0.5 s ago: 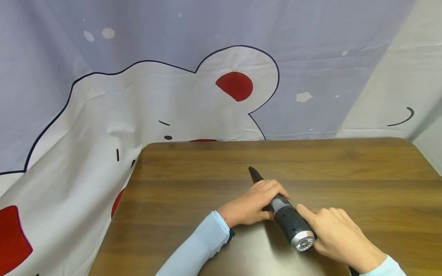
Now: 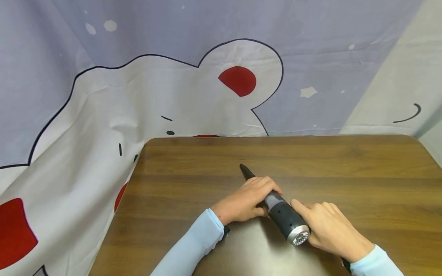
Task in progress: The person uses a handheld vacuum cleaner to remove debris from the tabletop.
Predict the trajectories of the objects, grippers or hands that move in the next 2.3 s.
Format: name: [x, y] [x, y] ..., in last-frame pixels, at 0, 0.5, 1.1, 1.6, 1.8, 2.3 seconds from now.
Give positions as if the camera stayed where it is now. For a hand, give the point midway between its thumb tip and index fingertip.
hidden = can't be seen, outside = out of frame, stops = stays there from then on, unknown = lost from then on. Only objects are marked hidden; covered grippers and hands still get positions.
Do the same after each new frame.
black handheld vacuum cleaner: [279, 208] [279, 204] [281, 183] [274, 172] [274, 169] hidden
left hand: [272, 203] [270, 193] [263, 180] [257, 168] [255, 165] unknown
right hand: [299, 217] [289, 210] [292, 186] [288, 172] [286, 169] unknown

